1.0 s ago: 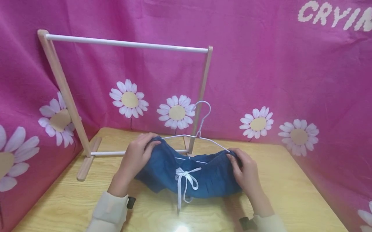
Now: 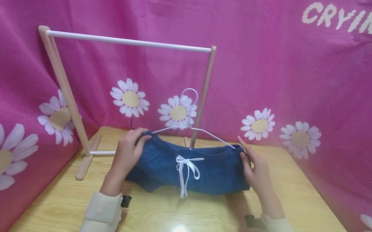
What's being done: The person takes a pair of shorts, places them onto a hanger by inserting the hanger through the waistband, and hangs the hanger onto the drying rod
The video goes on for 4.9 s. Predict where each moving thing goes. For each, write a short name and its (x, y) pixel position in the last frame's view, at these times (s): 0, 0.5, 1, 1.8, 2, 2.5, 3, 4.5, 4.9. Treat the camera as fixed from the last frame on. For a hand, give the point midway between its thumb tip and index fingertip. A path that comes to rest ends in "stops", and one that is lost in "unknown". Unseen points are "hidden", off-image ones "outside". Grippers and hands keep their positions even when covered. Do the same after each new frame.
white wire hanger: (189, 126) (192, 130) (187, 127) (198, 124) (199, 123) (198, 128) stops

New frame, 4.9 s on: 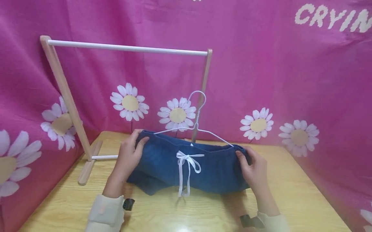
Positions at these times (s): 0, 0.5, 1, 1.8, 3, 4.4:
navy blue shorts with white drawstring: (189, 168) (189, 164) (192, 157) (194, 146) (187, 133) (166, 133)
white wire hanger: (196, 128) (195, 124) (198, 114) (197, 95) (189, 73) (161, 71)
left hand: (152, 135) (151, 134) (158, 141) (186, 183) (186, 196) (182, 196)
right hand: (238, 150) (239, 145) (240, 137) (242, 119) (236, 98) (208, 93)

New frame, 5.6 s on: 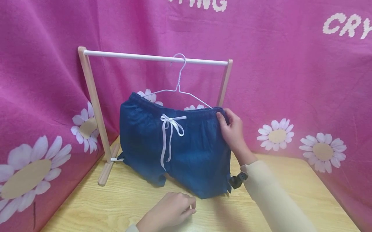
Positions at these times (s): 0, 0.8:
navy blue shorts with white drawstring: (176, 146) (165, 141)
white wire hanger: (178, 89) (163, 88)
right hand: (218, 113) (202, 111)

